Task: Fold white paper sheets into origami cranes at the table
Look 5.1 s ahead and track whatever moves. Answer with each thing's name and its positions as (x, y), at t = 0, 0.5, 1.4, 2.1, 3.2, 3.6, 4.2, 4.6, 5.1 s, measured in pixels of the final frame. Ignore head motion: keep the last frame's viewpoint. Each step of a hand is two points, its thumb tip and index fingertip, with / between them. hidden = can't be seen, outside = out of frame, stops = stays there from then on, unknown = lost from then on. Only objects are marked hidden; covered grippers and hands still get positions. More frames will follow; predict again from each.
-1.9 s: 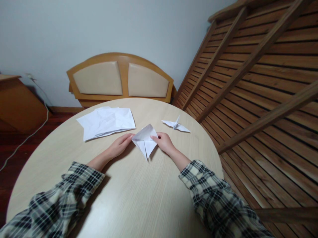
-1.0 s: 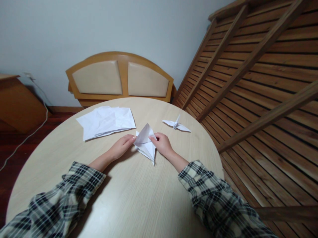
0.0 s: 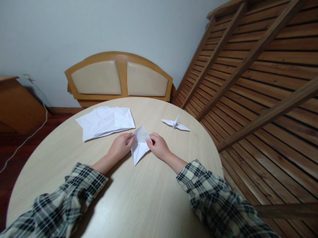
partly folded white origami paper: (140, 144) (144, 141) (144, 145) (142, 142) (143, 142) (142, 143) (142, 147) (143, 148) (143, 150)
left hand: (135, 137)/(135, 142) (134, 135)/(138, 137) (140, 142)/(137, 145) (135, 139)/(131, 143) (136, 139)/(132, 144) (135, 138)/(133, 143) (137, 141)/(134, 145) (138, 142)/(134, 147) (139, 143)/(135, 148)
right hand: (147, 140)/(149, 145) (150, 137)/(151, 141) (148, 138)/(149, 142) (150, 134)/(147, 135) (149, 135)/(150, 142) (152, 137)/(147, 138) (146, 144)/(146, 144) (146, 145)/(150, 146) (145, 144)/(152, 147)

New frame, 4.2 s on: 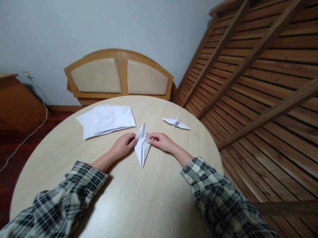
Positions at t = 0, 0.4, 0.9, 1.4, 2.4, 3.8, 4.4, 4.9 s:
partly folded white origami paper: (143, 145) (144, 146) (143, 148) (144, 152) (143, 158) (145, 149) stops
left hand: (138, 139)/(135, 143) (139, 140)/(135, 145) (139, 141)/(135, 146) (141, 142)/(135, 150) (143, 141)/(136, 149) (142, 147)/(144, 139) (142, 153)/(143, 138) (142, 159)/(143, 139)
right hand: (147, 142)/(147, 143) (147, 143)/(151, 144) (145, 142)/(153, 145) (145, 142)/(152, 146) (145, 140)/(147, 144) (147, 142)/(145, 140) (143, 155)/(143, 138) (143, 161)/(142, 138)

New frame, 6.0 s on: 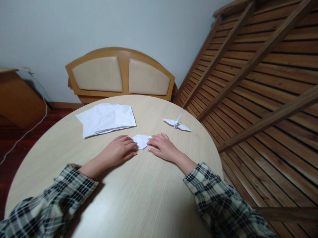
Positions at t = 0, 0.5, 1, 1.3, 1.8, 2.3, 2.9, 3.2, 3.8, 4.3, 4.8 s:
partly folded white origami paper: (142, 141) (141, 144) (143, 147) (142, 147) (143, 148) (143, 148) (144, 148) (144, 148) (145, 148) (145, 147) (142, 145)
left hand: (137, 154)/(138, 149) (137, 151)/(136, 148) (139, 154)/(139, 153) (139, 153)/(138, 153) (139, 152)/(138, 152) (137, 150)/(139, 150) (136, 150)/(143, 151) (136, 150)/(143, 151) (141, 156)/(146, 153) (140, 157)/(148, 154) (140, 152)/(139, 148)
right hand: (149, 150)/(146, 146) (148, 151)/(147, 147) (146, 157)/(147, 152) (146, 155)/(147, 152) (147, 151)/(149, 152) (148, 148)/(149, 150) (150, 148)/(149, 150) (151, 149)/(148, 151) (154, 148)/(144, 147) (154, 148)/(146, 147) (154, 148)/(146, 149)

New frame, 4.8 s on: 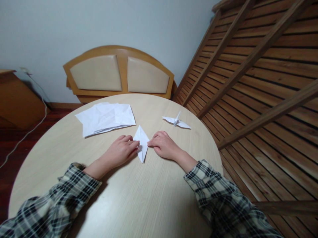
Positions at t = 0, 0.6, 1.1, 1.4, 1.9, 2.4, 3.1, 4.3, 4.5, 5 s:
left hand: (140, 150)/(139, 146) (140, 153)/(144, 146) (135, 154)/(145, 147) (136, 148)/(143, 145) (141, 153)/(142, 146) (140, 149)/(142, 146) (136, 148)/(142, 146) (139, 151)/(143, 148) stops
right hand: (154, 146)/(146, 147) (153, 146)/(146, 148) (155, 145)/(148, 144) (153, 145)/(148, 146) (148, 152)/(148, 149) (147, 149)/(148, 149) (150, 145)/(147, 147) (149, 149)/(148, 148) (148, 151)/(148, 148) (147, 148)/(149, 148)

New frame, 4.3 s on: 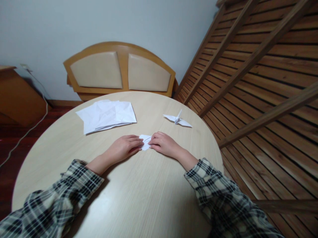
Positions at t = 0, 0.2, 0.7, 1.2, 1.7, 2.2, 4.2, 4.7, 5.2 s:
left hand: (140, 149)/(144, 146) (140, 149)/(144, 145) (141, 149)/(144, 145) (141, 148)/(144, 144) (142, 151)/(144, 144) (138, 144)/(143, 142) (132, 137)/(132, 134) (140, 149)/(149, 141) unknown

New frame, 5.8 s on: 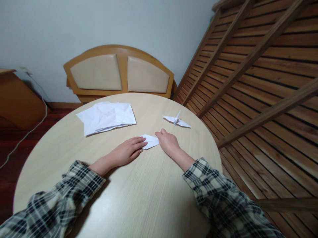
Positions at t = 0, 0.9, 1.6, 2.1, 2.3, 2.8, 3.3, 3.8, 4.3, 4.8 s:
left hand: (141, 150)/(148, 145) (141, 151)/(145, 144) (140, 148)/(140, 147) (140, 148)/(138, 148) (141, 148)/(138, 147) (141, 146)/(139, 147) (138, 146)/(140, 145) (139, 146)/(143, 145) stops
right hand: (160, 137)/(157, 136) (147, 150)/(147, 145) (148, 148)/(149, 147) (148, 148)/(150, 147) (148, 148)/(150, 147) (149, 145)/(149, 146) stops

